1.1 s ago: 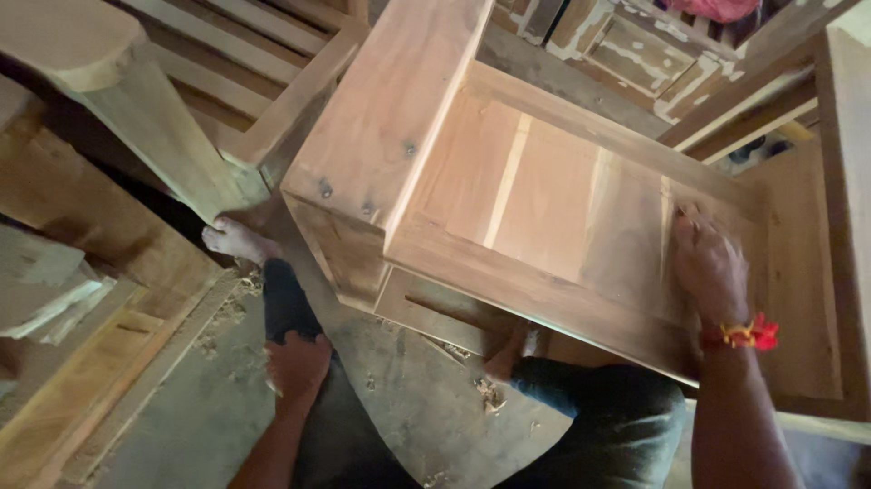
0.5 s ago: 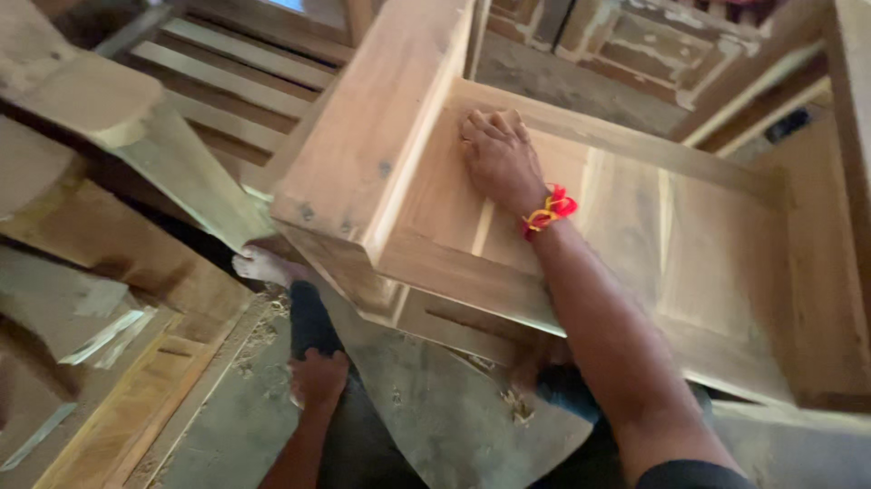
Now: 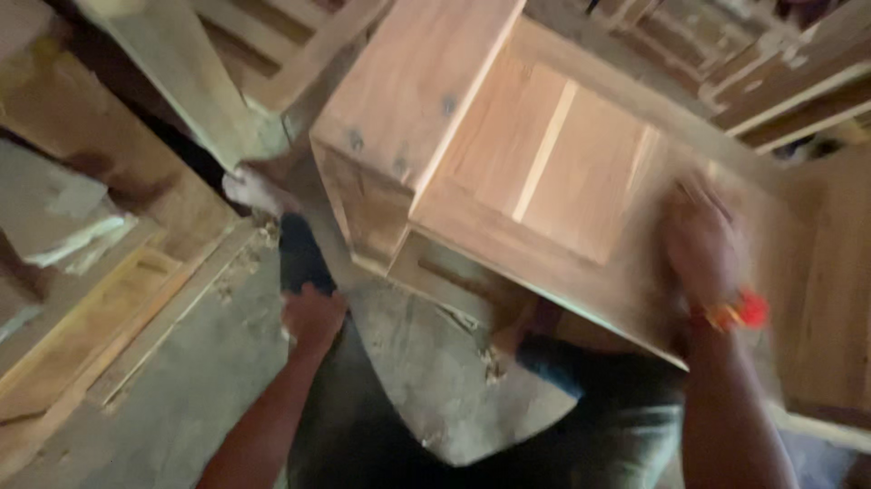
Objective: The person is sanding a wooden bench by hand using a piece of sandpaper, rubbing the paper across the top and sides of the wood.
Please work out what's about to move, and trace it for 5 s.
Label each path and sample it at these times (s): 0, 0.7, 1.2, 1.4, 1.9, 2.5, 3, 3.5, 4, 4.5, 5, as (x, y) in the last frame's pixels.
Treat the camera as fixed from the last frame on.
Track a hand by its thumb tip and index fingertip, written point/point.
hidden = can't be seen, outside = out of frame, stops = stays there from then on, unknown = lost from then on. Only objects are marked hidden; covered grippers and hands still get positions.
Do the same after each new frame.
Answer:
small piece of brown sandpaper: (694, 189) (727, 197) (793, 271) (781, 295) (794, 232) (791, 223) (779, 325) (770, 256) (761, 208) (754, 265) (725, 280)
right hand: (673, 219)/(682, 196) (706, 207)/(710, 199) (771, 271)/(772, 278) (751, 307)/(756, 317) (769, 243)/(781, 222) (758, 235)/(765, 226) (736, 326)/(763, 303) (744, 266)/(762, 241) (749, 212)/(760, 198) (727, 278)/(725, 258) (708, 293)/(720, 262)

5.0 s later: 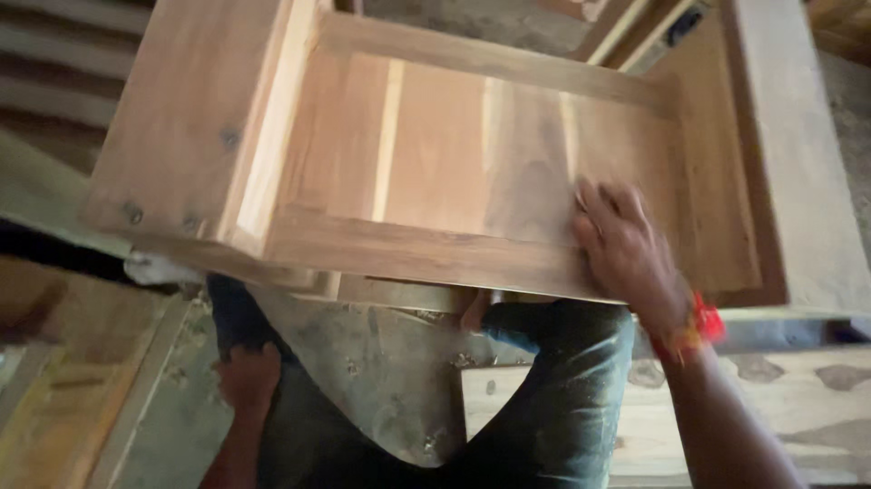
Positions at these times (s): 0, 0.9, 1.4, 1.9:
small piece of brown sandpaper: (592, 198) (568, 171) (557, 184) (535, 98)
right hand: (581, 217)/(584, 182) (560, 199)/(560, 168) (549, 208)/(549, 174) (527, 115)/(529, 91)

